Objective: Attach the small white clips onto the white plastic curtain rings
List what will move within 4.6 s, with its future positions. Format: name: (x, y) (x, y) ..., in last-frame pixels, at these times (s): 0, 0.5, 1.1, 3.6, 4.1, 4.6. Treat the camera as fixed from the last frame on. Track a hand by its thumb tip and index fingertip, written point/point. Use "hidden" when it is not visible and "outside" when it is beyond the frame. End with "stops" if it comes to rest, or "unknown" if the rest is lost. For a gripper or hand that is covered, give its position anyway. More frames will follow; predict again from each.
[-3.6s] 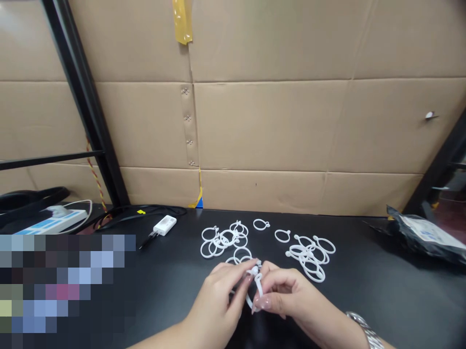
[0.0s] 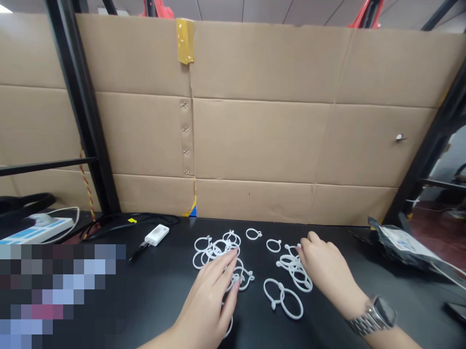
white plastic curtain ring: (253, 234) (253, 234) (253, 232) (272, 250) (243, 274) (237, 265)
left hand: (236, 284)/(241, 258) (234, 282)/(244, 263) (230, 275)/(242, 258) unknown
right hand: (300, 246)/(304, 255) (290, 246)/(290, 248) (248, 238)/(251, 238) (276, 245)/(281, 259) (253, 286)/(252, 297) (243, 274)/(244, 255)

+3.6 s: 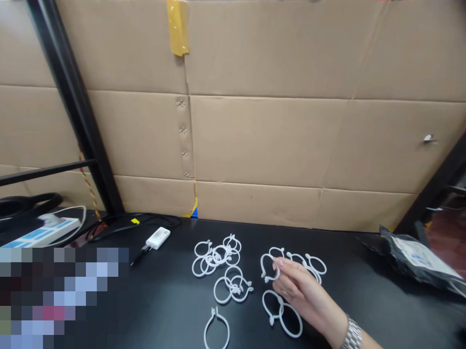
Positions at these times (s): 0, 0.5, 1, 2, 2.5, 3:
white plastic curtain ring: (270, 268) (238, 291) (232, 283) (232, 290) (232, 294) (232, 296)
white plastic curtain ring: (223, 290) (220, 291) (222, 285) (225, 295) (227, 299) (228, 301)
right hand: (274, 261)/(279, 275) (249, 304)/(247, 314) (239, 293)/(241, 270) unknown

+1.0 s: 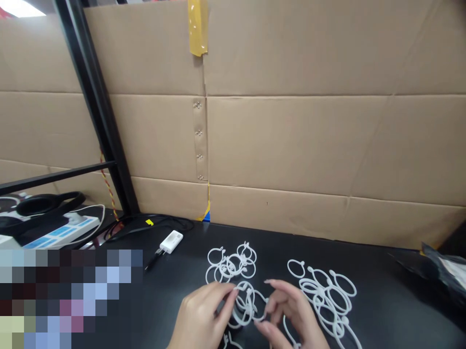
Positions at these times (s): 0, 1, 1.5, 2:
white plastic curtain ring: (256, 305) (256, 314) (256, 318) (255, 320)
white plastic curtain ring: (242, 303) (247, 318) (249, 322) (250, 324)
left hand: (233, 292)/(239, 293) (245, 312)/(253, 299) (246, 316)/(255, 318) (248, 320)/(255, 316)

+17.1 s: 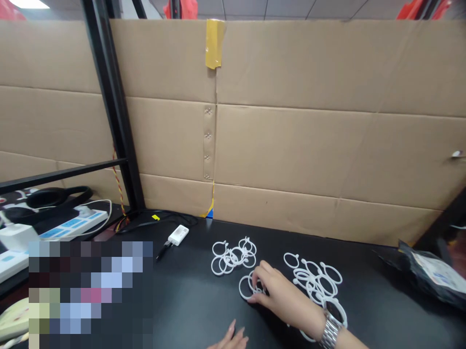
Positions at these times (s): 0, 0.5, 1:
bunch of white curtain rings: (252, 286) (256, 287) (262, 305)
right hand: (254, 299)/(255, 291) (261, 293)/(264, 291) (266, 286)/(268, 291)

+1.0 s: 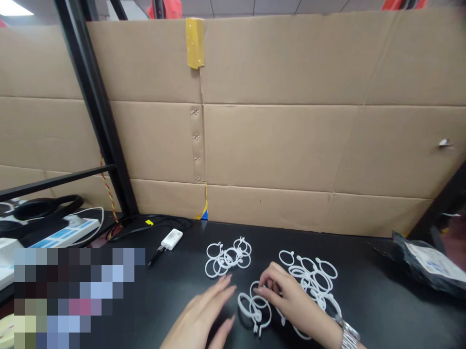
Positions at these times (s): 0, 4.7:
bunch of white curtain rings: (256, 305) (246, 303)
left hand: (224, 317)/(236, 288) (242, 315)/(234, 320)
right hand: (259, 286)/(261, 290) (252, 317)/(239, 298)

